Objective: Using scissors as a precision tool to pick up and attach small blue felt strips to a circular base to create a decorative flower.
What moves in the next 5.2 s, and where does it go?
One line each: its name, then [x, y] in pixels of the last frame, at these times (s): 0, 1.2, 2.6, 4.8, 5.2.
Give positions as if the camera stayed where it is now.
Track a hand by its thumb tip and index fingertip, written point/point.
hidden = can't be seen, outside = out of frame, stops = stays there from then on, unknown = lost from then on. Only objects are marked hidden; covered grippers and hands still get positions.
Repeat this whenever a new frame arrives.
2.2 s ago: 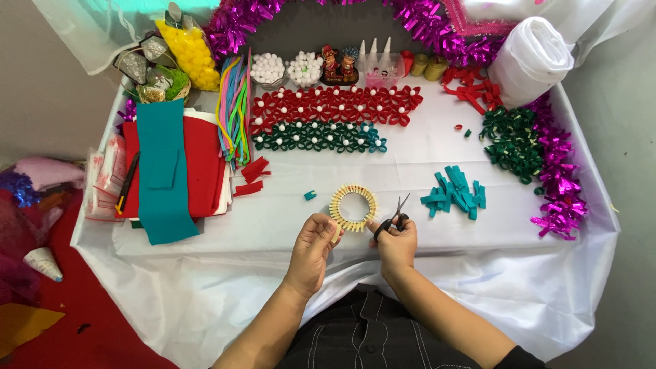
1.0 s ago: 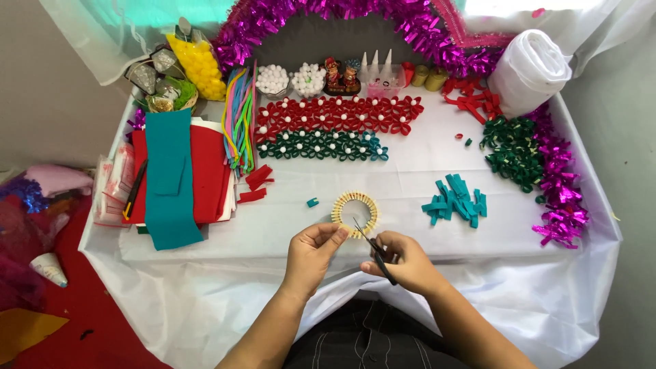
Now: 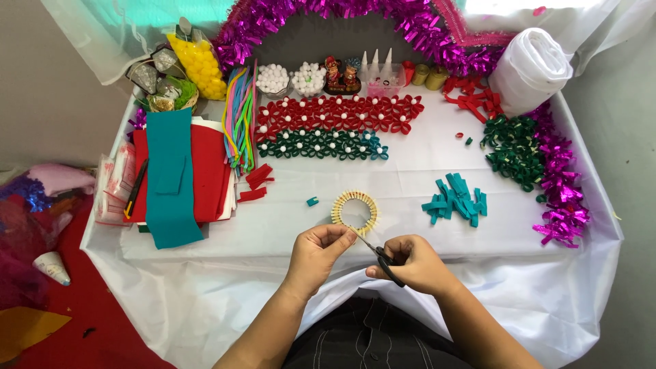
black-handled scissors: [379, 255] [385, 259] [399, 230] [400, 231] [406, 223]
small pale yellow tape piece: [348, 230] [339, 225] [319, 220] hidden hidden
left hand: [357, 235]/[354, 230] [334, 227]/[337, 222] [324, 228]/[321, 217] unknown
right hand: [370, 273]/[389, 273] [375, 278]/[397, 281] [368, 229]/[391, 231] [380, 227]/[397, 229] [380, 217]/[410, 210]

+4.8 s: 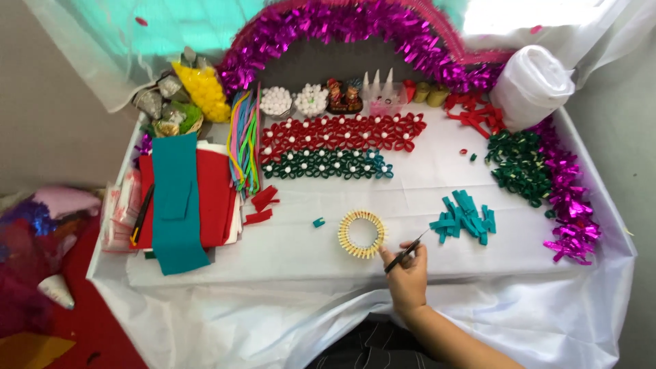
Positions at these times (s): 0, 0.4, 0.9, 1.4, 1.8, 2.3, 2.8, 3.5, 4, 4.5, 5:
black-handled scissors: [406, 252] [410, 242] [388, 259] [387, 254] [418, 258] [527, 278] [545, 253] [418, 276] outside [649, 197] [482, 229]
ring covered in yellow tape strips: [362, 234] [362, 234] [362, 234] [360, 237] [382, 238] [491, 235] [526, 224] stops
small pale yellow tape piece: hidden hidden hidden hidden hidden hidden [235, 302] [372, 282] [594, 203] [602, 208] [611, 208]
right hand: [385, 248]/[402, 249] [384, 237]/[415, 229] [355, 270]/[392, 238] [352, 259]/[391, 239] [380, 265]/[418, 237] [479, 262]/[541, 263] [506, 230]/[562, 253] [379, 290]/[411, 260] [605, 205]/outside [597, 205]/[643, 205] [454, 226]/[478, 200]

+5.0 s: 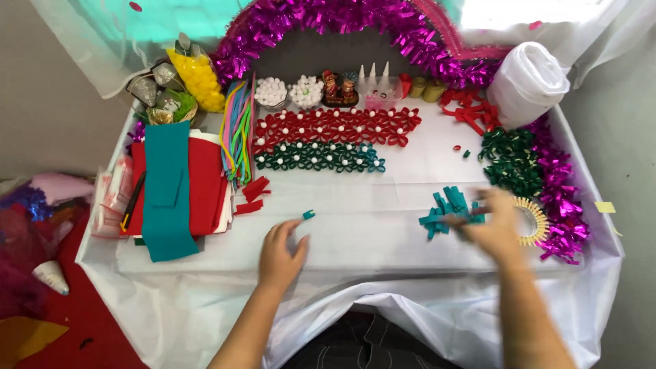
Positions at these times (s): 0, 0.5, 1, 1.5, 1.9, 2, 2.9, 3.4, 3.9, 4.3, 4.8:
black-handled scissors: [472, 220] [392, 208] stops
ring covered in yellow tape strips: [525, 220] [525, 220] [518, 217] [501, 216] [502, 218] [503, 217] [458, 216] [360, 227] stops
left hand: [307, 238]/[299, 224] [309, 221]/[305, 217] stops
right hand: [446, 219]/[471, 194] [390, 234]/[406, 195] [539, 224]/[549, 217] [506, 208]/[512, 206] [535, 218]/[538, 212] [524, 217]/[541, 207] [457, 246]/[460, 230] [376, 253]/[370, 218] [375, 210]/[377, 208] [376, 207]/[376, 208] [377, 200]/[376, 198]

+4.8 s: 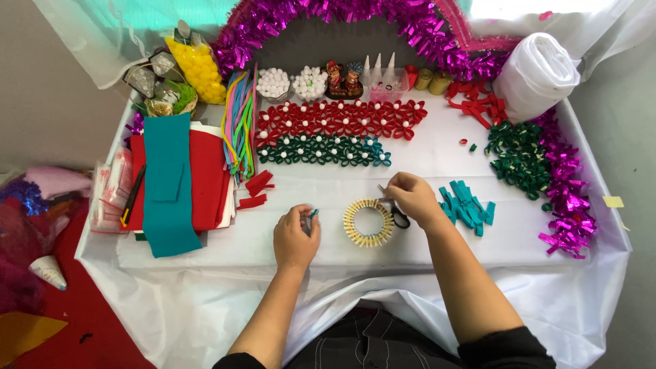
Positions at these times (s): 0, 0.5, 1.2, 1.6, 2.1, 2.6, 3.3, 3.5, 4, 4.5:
small folded teal felt strip: [314, 213] [353, 219] [414, 297] [412, 303] [412, 306] [398, 284] [318, 229] stops
small teal felt strip: hidden hidden hidden hidden hidden hidden hidden hidden [456, 185] [403, 248]
left hand: [315, 217]/[310, 212] [356, 222]/[354, 211] [396, 293]/[406, 295] [395, 295]/[406, 301] [407, 304]/[408, 283] [391, 277]/[391, 274] [317, 228]/[312, 229] [316, 228]/[311, 223] [338, 226]/[333, 214] [405, 258]/[402, 239]
right hand: [385, 196]/[383, 193] [396, 226]/[397, 223] [415, 288]/[490, 310] [412, 303]/[489, 344] [419, 298]/[451, 318] [412, 282]/[470, 316] [444, 217]/[453, 182] [441, 223]/[441, 186] [451, 194]/[495, 157] [417, 259]/[463, 178]

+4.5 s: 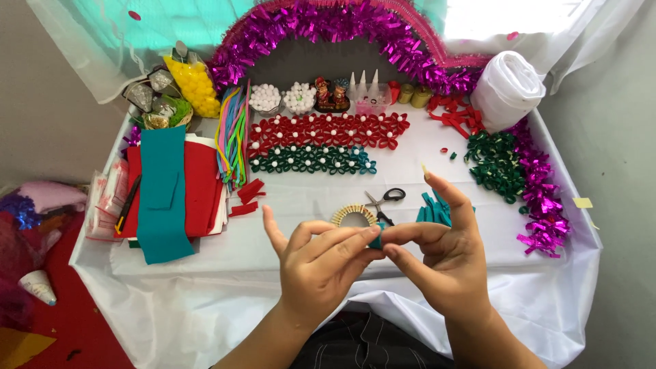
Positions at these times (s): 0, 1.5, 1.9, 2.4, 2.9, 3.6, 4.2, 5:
small teal felt strip: [376, 241] [369, 257] [367, 258] [368, 264] [368, 270] [371, 274] [374, 274] [364, 282]
left hand: [378, 249]/[374, 232] [369, 261]/[368, 255] [370, 263]/[367, 255] [365, 266]/[360, 263] [366, 273]/[361, 270] [367, 276]/[358, 273] [371, 279]/[360, 276] [371, 285]/[357, 282]
right hand: [389, 251]/[428, 177] [378, 266]/[426, 202] [377, 265]/[430, 205] [383, 276]/[384, 277] [379, 270]/[382, 270] [393, 280]/[385, 270] [383, 274]/[384, 274] [388, 276]/[386, 279]

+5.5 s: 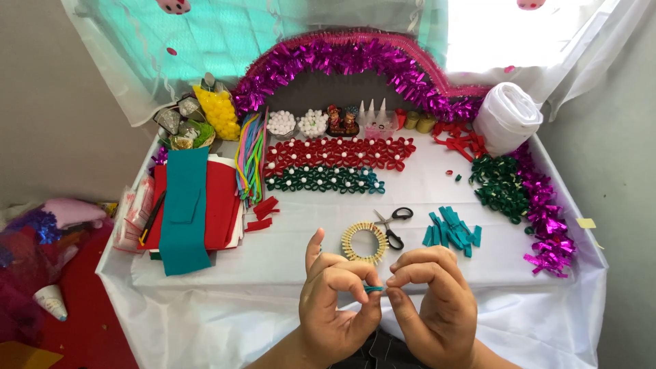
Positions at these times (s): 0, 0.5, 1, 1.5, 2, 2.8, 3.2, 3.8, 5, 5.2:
small teal felt strip: [374, 289] [373, 296] [375, 298] [383, 312] [363, 264] [332, 239] [299, 242] [295, 245] [295, 245] hidden
small teal felt strip: hidden hidden hidden hidden hidden hidden hidden [425, 234] [361, 241] [356, 236]
left hand: [376, 289]/[361, 298] [377, 295]/[354, 302] [374, 295]/[346, 291] [391, 317]/[374, 278] [369, 265]/[350, 247] [331, 242]/[326, 239] [295, 249]/[290, 245] [304, 246]/[297, 238] [355, 242]/[354, 227] [353, 240]/[352, 231]
right hand: [393, 285]/[393, 284] [388, 287]/[390, 289] [386, 295]/[394, 281] [389, 319]/[406, 263] [375, 271]/[376, 267] [409, 240]/[408, 222] [426, 248]/[437, 245] [429, 241]/[434, 240] [366, 237]/[382, 238] [363, 235]/[371, 241]

